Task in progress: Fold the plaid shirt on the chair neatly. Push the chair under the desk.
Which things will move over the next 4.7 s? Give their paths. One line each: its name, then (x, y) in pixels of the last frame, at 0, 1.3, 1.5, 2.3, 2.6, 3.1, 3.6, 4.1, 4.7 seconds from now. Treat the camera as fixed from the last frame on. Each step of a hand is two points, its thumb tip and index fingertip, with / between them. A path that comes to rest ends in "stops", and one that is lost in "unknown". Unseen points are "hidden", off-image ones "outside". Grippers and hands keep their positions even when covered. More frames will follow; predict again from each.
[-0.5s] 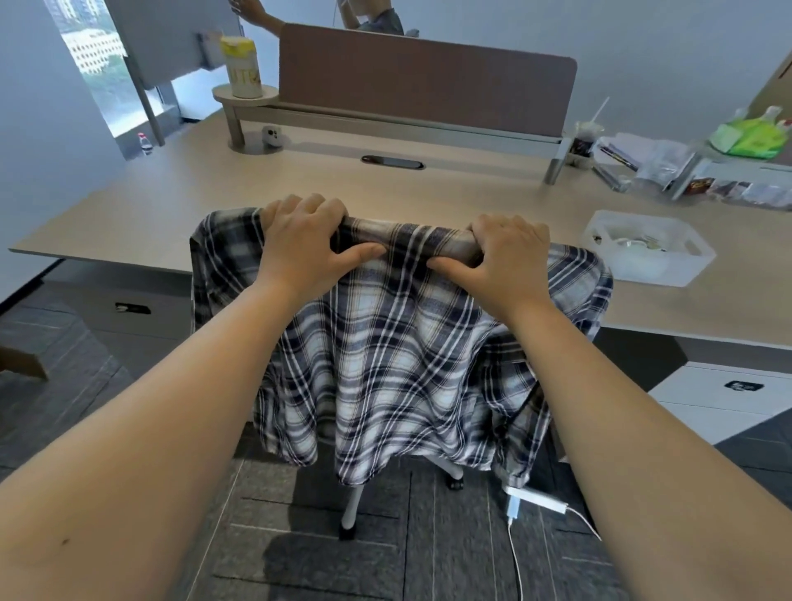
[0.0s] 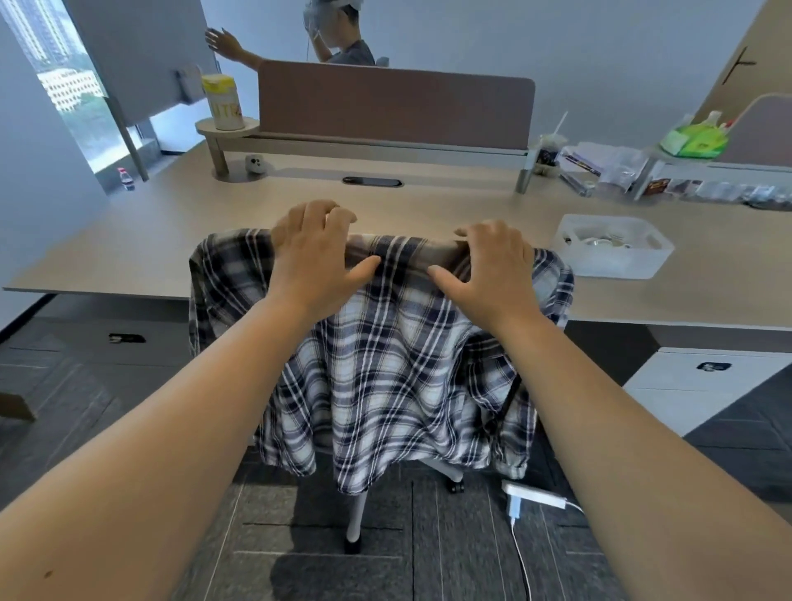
left hand: (375, 251)/(350, 213) outside outside outside outside outside outside outside unknown

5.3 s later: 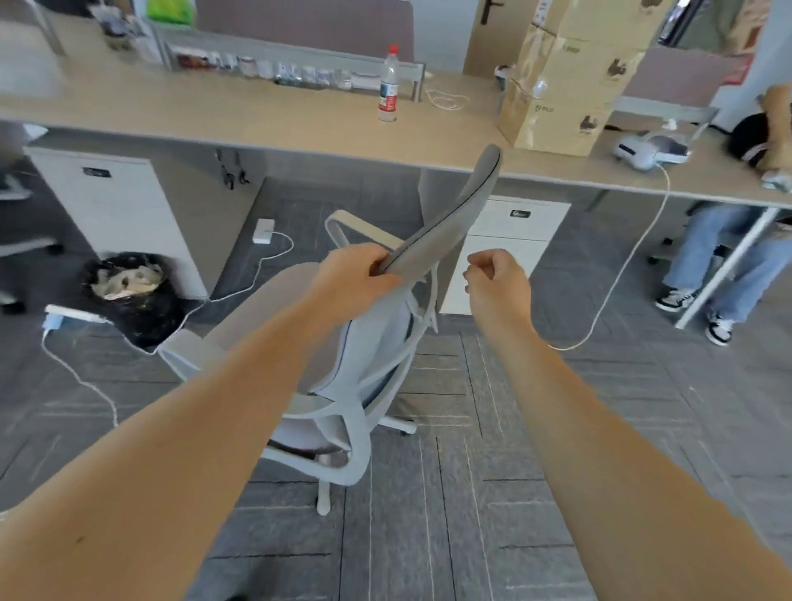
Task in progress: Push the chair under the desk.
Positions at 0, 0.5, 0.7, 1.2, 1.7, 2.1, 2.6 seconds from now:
grey mesh office chair: (353, 332) (356, 343) (351, 337) (329, 314) (296, 245) (278, 200) (296, 162)
left hand: (396, 273)/(384, 285) (284, 259)/(262, 222) (342, 240)/(310, 191) (308, 246)/(261, 210) (278, 184)/(234, 159) (264, 144)/(231, 123) (285, 109)/(259, 90)
right hand: (476, 264)/(466, 254) (423, 234)/(449, 203) (396, 239)/(428, 196) (355, 229)/(393, 217) (316, 174)/(350, 167) (298, 136)/(329, 134) (314, 105)/(339, 107)

